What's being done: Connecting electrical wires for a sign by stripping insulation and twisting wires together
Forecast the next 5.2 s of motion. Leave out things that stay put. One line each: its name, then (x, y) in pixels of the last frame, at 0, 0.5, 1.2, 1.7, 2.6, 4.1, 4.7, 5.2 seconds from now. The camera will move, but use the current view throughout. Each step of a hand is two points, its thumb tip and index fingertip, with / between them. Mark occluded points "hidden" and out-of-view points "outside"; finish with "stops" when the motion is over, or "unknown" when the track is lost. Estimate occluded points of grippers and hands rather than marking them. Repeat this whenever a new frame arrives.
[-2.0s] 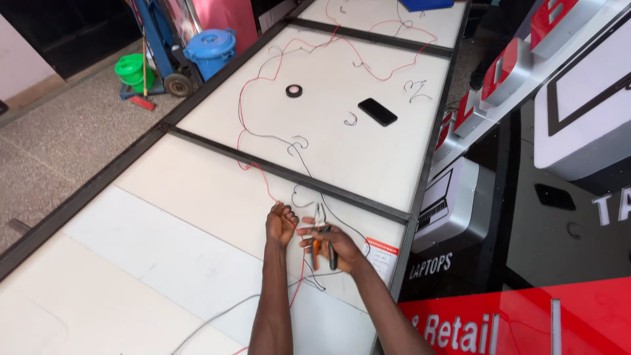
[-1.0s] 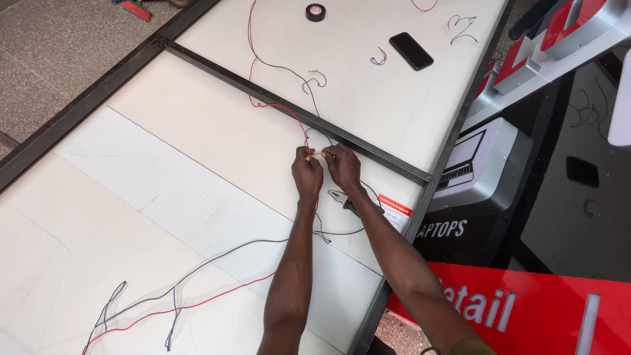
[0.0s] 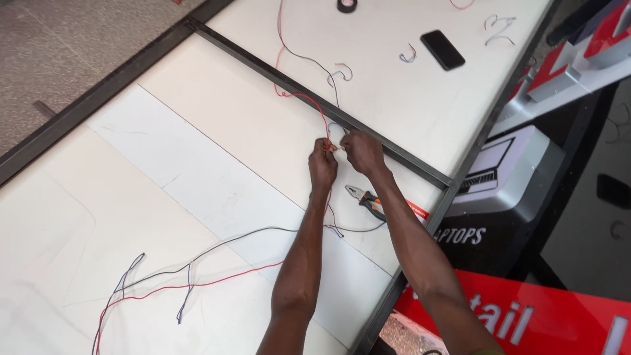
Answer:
long red wire: (328, 144) (327, 148) (323, 149) (327, 148) (330, 145) (337, 153) (338, 157) (328, 150)
left hand: (327, 150)/(331, 143) (324, 151)/(328, 145) (324, 150)/(322, 147) (328, 149)/(329, 147) (322, 148)/(327, 145) (331, 158)/(336, 156) (335, 157)/(339, 158) (327, 151)/(330, 155)
right hand: (347, 144)/(347, 154) (333, 148)/(333, 152) (328, 143)/(328, 147) (334, 142)/(331, 145) (340, 142)/(339, 136) (337, 151)/(337, 154) (345, 151)/(340, 142) (334, 161)/(327, 151)

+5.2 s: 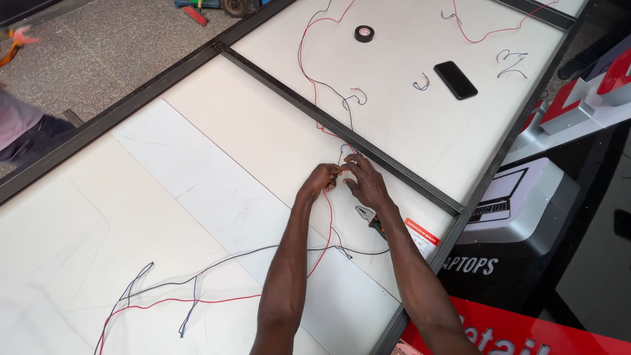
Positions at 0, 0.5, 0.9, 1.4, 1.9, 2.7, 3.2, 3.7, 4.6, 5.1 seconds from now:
right hand: (346, 180)/(339, 170) (347, 167)/(349, 173) (347, 175)/(346, 154) (349, 170)/(342, 168) (349, 174)/(343, 179) (346, 165)/(346, 171) (356, 168)/(350, 157) (343, 172)/(339, 174) (346, 173)/(341, 175) (345, 172)/(342, 169)

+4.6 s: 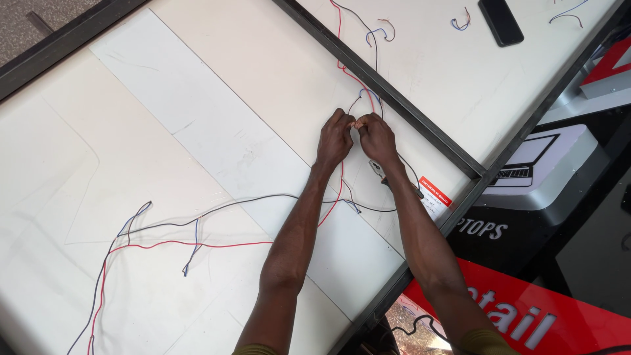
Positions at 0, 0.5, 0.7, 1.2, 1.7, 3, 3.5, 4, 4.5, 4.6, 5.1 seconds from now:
right hand: (362, 125)/(355, 126) (362, 123)/(359, 120) (362, 119)/(360, 123) (361, 121)/(365, 117) (359, 119)/(355, 121) (365, 125)/(357, 126) (362, 131)/(359, 114) (364, 124)/(363, 129) (365, 125)/(368, 117) (363, 123)/(362, 123) (358, 129)/(355, 135)

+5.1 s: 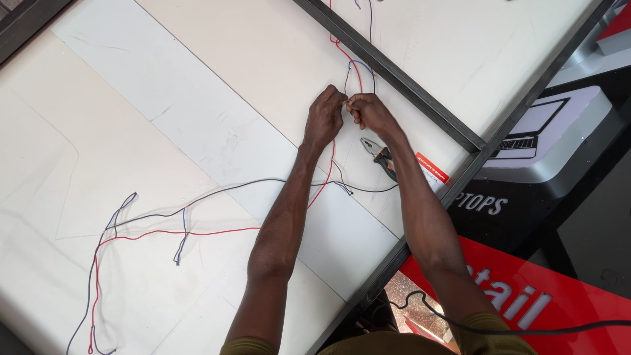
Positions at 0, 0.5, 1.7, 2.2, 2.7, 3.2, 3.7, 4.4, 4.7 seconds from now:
pliers with orange and black handles: (382, 157) (382, 157) (382, 157) (382, 157) (381, 156) (414, 149) (389, 114) (384, 109) (373, 102)
long red wire: (347, 102) (346, 101) (339, 103) (333, 97) (328, 100) (327, 103) (332, 93) stops
left hand: (340, 100)/(346, 103) (340, 98)/(345, 102) (328, 127)/(337, 128) (324, 125)/(328, 109) (336, 120)/(338, 109) (331, 140)/(333, 133) (338, 109)/(342, 103) (348, 66)/(346, 69) (323, 74)/(316, 64)
right hand: (352, 104)/(348, 112) (352, 100)/(351, 104) (348, 89)/(345, 93) (354, 97)/(340, 85) (375, 171)/(381, 146) (405, 159)/(418, 144) (385, 128)/(395, 110) (381, 123)/(390, 106) (367, 116)/(377, 100)

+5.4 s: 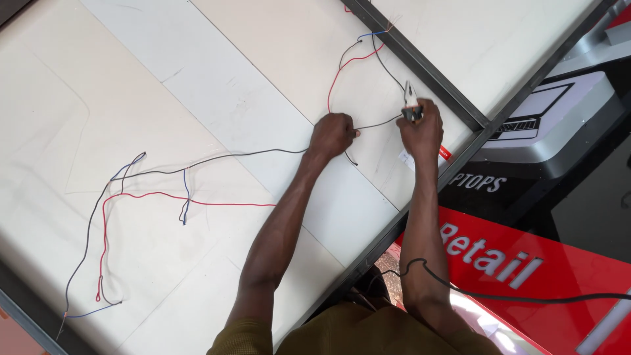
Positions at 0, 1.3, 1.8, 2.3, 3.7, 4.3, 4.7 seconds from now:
pliers with orange and black handles: (412, 107) (411, 144) (411, 144) (398, 139) (386, 88) (379, 86) (375, 74)
long red wire: (338, 72) (338, 72) (338, 72) (338, 72) (352, 65) (351, 55) (351, 55)
long black wire: (375, 125) (346, 115) (348, 112) (353, 105) (346, 94) (354, 68) (355, 68)
left hand: (354, 135)/(349, 137) (311, 148)/(321, 144) (313, 146)/(320, 145) (327, 116)/(331, 109) (351, 71)/(355, 69) (349, 71)/(358, 68) (351, 73)/(361, 68)
right hand: (401, 121)/(414, 102) (359, 65)/(370, 74) (359, 80)/(363, 71) (385, 136)/(399, 116) (375, 89)/(376, 82) (371, 93)/(368, 91) (363, 79)/(360, 78)

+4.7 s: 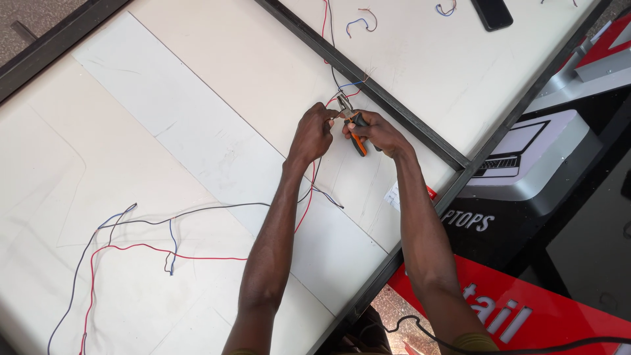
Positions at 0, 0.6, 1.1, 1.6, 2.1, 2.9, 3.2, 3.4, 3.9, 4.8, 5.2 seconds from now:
pliers with orange and black handles: (353, 122) (352, 123) (364, 132) (349, 134) (349, 120) (372, 129) (376, 129) (379, 119) (364, 154) stops
long black wire: (335, 116) (332, 123) (333, 146) (332, 130) (344, 122) (351, 133) (358, 123) (363, 116) (357, 121) (347, 111) (334, 101)
left hand: (332, 121)/(341, 115) (341, 134)/(355, 144) (338, 126)/(335, 107) (315, 125)/(319, 114) (319, 123)/(325, 112) (330, 153)/(348, 145) (362, 129)/(355, 123) (360, 121)/(360, 134) (349, 130)/(355, 131) (343, 122)/(350, 116) (334, 118)/(334, 113)
right hand: (343, 126)/(341, 125) (340, 136)/(335, 123) (350, 134)/(341, 123) (343, 146)/(338, 139) (344, 136)/(339, 122) (364, 133)/(359, 125) (365, 130)/(361, 121) (384, 131)/(382, 115) (358, 116)/(360, 106) (351, 98)/(342, 90) (340, 118)/(336, 104)

